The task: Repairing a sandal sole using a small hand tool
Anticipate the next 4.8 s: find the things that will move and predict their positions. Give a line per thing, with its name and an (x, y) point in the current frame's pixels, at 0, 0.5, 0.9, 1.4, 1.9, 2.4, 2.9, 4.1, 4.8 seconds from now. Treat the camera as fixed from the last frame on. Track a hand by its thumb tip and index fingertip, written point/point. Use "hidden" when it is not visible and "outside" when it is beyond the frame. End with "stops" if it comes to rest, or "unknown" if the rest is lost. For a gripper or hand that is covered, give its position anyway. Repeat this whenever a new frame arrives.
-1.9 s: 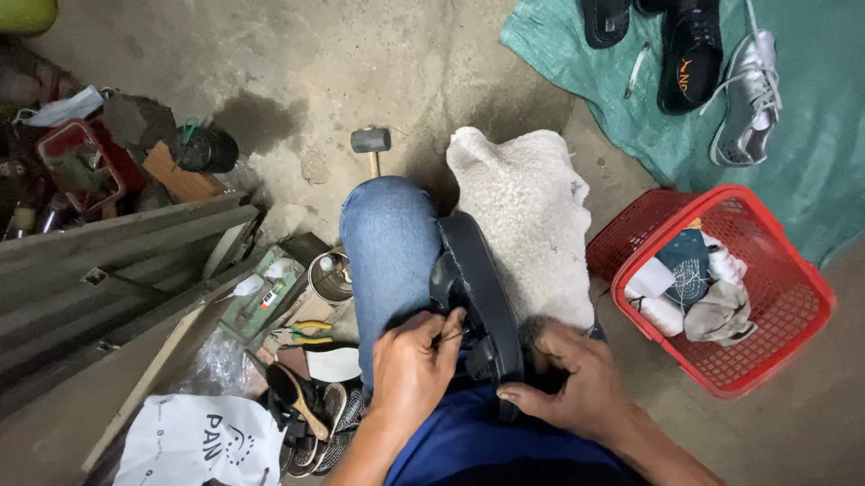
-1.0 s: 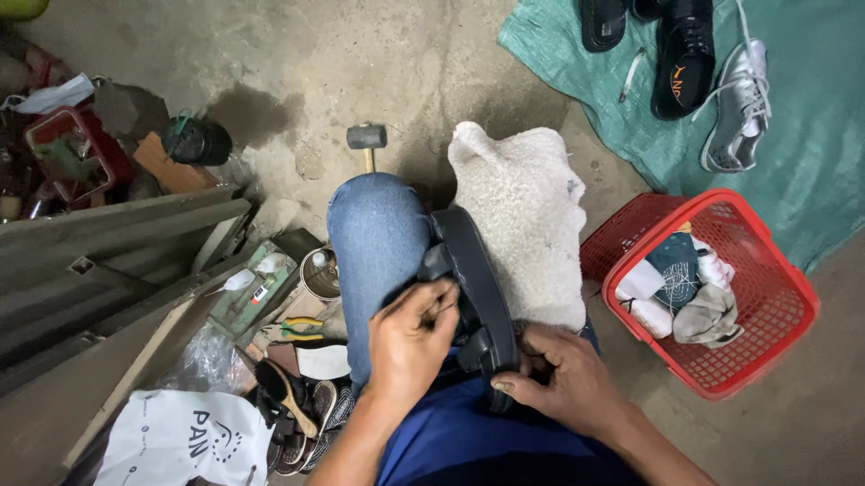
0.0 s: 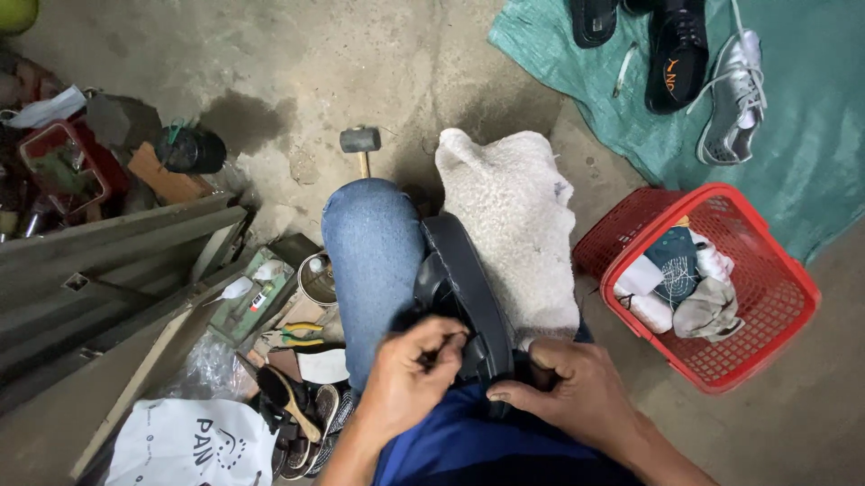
black sandal: (468, 308) (470, 310) (471, 310) (471, 310) (471, 310) (474, 308) (476, 307) (512, 299) (481, 311)
small stitching awl: (430, 356) (430, 342) (408, 347) (298, 351) (407, 383) (421, 391) (432, 380) (488, 309) (454, 311)
thin dark thread: hidden (519, 325) (531, 307) (535, 296) (485, 303) hidden hidden hidden hidden
left hand: (454, 349)/(467, 337) (440, 307)/(432, 297) (445, 335)/(452, 334) (307, 348)/(300, 326) (411, 350)/(419, 336) (432, 365)/(454, 327) (442, 341)/(453, 306) (476, 335)/(492, 295) (422, 347)/(454, 309)
right hand: (493, 393)/(560, 387) (535, 374)/(573, 393) (568, 344)/(603, 373) (687, 300)/(678, 297) (510, 305)/(507, 290) (511, 318)/(530, 331) (478, 430)/(514, 300) (581, 327)/(548, 289) (498, 387)/(530, 306)

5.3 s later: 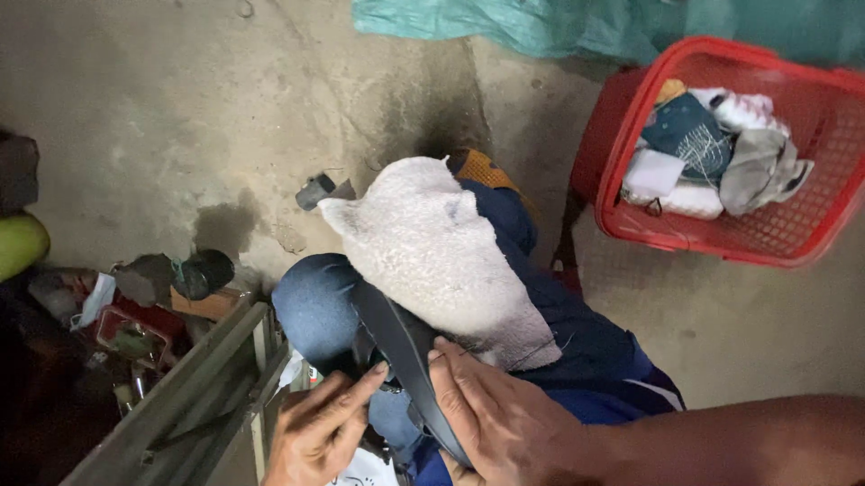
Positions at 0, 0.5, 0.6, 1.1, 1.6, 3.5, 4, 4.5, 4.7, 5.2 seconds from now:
black sandal: (408, 367) (403, 362) (400, 365) (384, 393) (377, 401) (381, 347) (435, 266) (462, 226) (458, 226) (471, 210)
small stitching awl: (384, 378) (381, 373) (380, 375) hidden hidden hidden hidden (394, 363) (338, 439) (348, 432)
left hand: (359, 393)/(383, 369) (375, 382)/(383, 362) (377, 383)/(382, 367) (335, 389)/(340, 383) (324, 400)/(329, 395) (378, 428)/(383, 394) unknown
right hand: (448, 448)/(431, 362) (427, 451)/(426, 360) (427, 448)/(425, 363) outside/(378, 415) (522, 284)/(526, 242) unknown

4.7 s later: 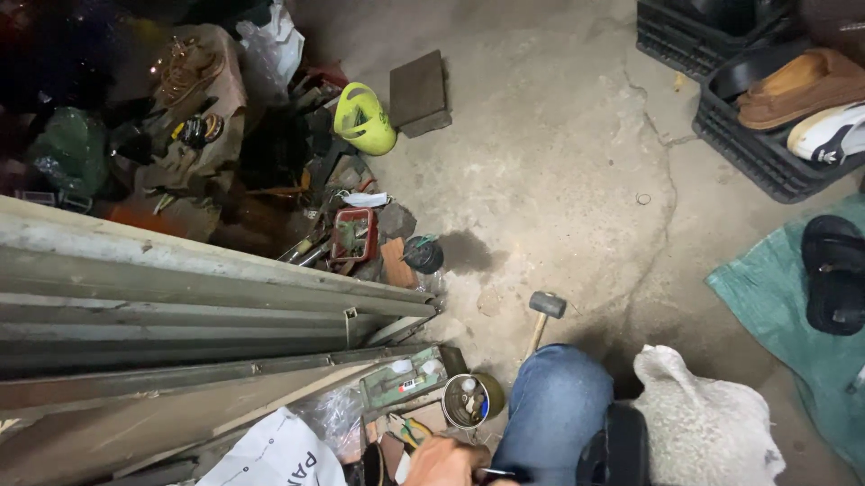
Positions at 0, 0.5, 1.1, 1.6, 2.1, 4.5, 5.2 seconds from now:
black sandal: (623, 450) (631, 451) outside outside outside hidden outside
small stitching awl: (492, 474) (510, 482) outside outside outside outside (546, 445)
left hand: (521, 480)/(472, 481) outside outside outside outside outside outside/(542, 439)
right hand: (506, 477)/(523, 430) (471, 431)/(490, 392) outside outside outside unknown

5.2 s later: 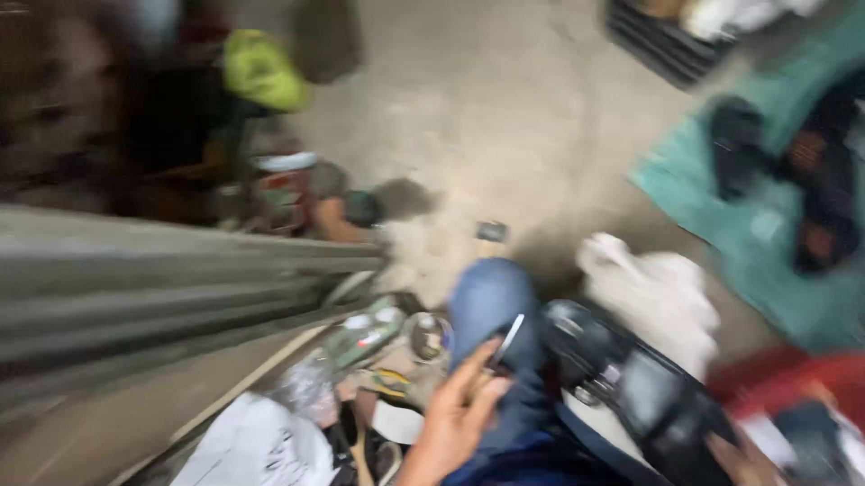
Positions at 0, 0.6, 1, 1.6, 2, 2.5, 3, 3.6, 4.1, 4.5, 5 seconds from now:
black sandal: (642, 396) (635, 393) (647, 396) (639, 396) (638, 396) (619, 394) (621, 385) (604, 387) (538, 390) (532, 391) (569, 384)
small stitching awl: (503, 347) (630, 408) (645, 408) (645, 394) (641, 392) (597, 384) (603, 380) (606, 378) hidden hidden hidden
left hand: (503, 385)/(498, 343) (612, 431)/(636, 403) (627, 431)/(650, 404) (627, 419)/(649, 388) (619, 418)/(641, 392) (557, 395)/(596, 381) (577, 376)/(617, 374) (598, 388)/(608, 378) (514, 359)/(512, 355) (510, 352)/(508, 353) (532, 372)/(525, 376)
right hand: (669, 468)/(663, 440) (706, 449)/(685, 401) (719, 446)/(690, 403) (713, 454)/(697, 406) (686, 464)/(689, 409) (610, 475)/(664, 407) (611, 468)/(656, 404) (593, 471)/(637, 404) (615, 468)/(612, 454) (805, 436)/(859, 412) (615, 437)/(608, 432)

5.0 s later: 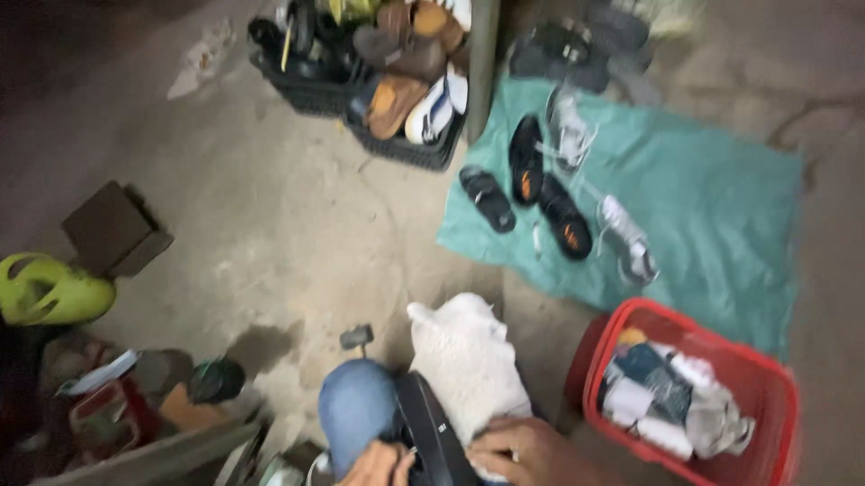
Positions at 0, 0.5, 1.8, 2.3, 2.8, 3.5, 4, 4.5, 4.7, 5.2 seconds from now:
black sandal: (432, 439) (442, 428) (442, 414) (438, 412) (474, 438) (445, 432) (456, 437) stops
small stitching awl: hidden hidden hidden (409, 459) outside outside outside (443, 464) outside outside
left hand: (407, 447)/(403, 455) (424, 441)/(416, 460) (419, 478)/outside (423, 468)/(401, 477) outside (415, 482)/(414, 465) (425, 467)/outside (438, 436)/(435, 426) outside (421, 483)/(412, 464)
right hand: (473, 462)/(471, 461) (483, 440)/(477, 440) unknown

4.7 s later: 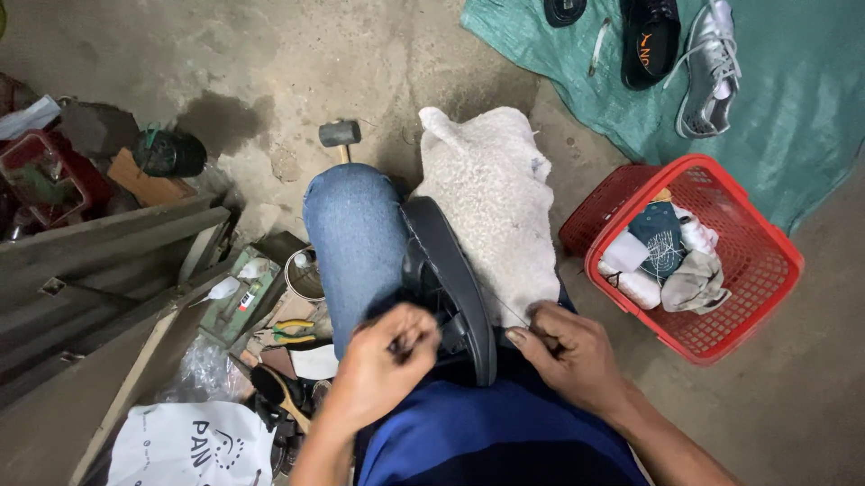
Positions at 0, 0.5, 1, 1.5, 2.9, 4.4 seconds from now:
black sandal: (450, 289) (450, 289) (449, 289) (452, 285) (496, 280) (450, 289)
small stitching awl: (400, 346) (384, 336) (418, 350) (433, 333) (496, 298) (413, 295)
thin dark thread: (508, 308) (501, 302) (494, 297) hidden hidden (520, 317)
left hand: (425, 336)/(420, 342) (403, 331)/(395, 312) (422, 337)/(438, 315) (433, 320)/(445, 301) (480, 332)/(501, 292) (392, 314)/(414, 290)
right hand: (515, 335)/(554, 354) (621, 330)/(597, 355) (521, 332)/(509, 314) (478, 390)/(497, 303) (573, 301)/(541, 293) (443, 364)/(477, 285)

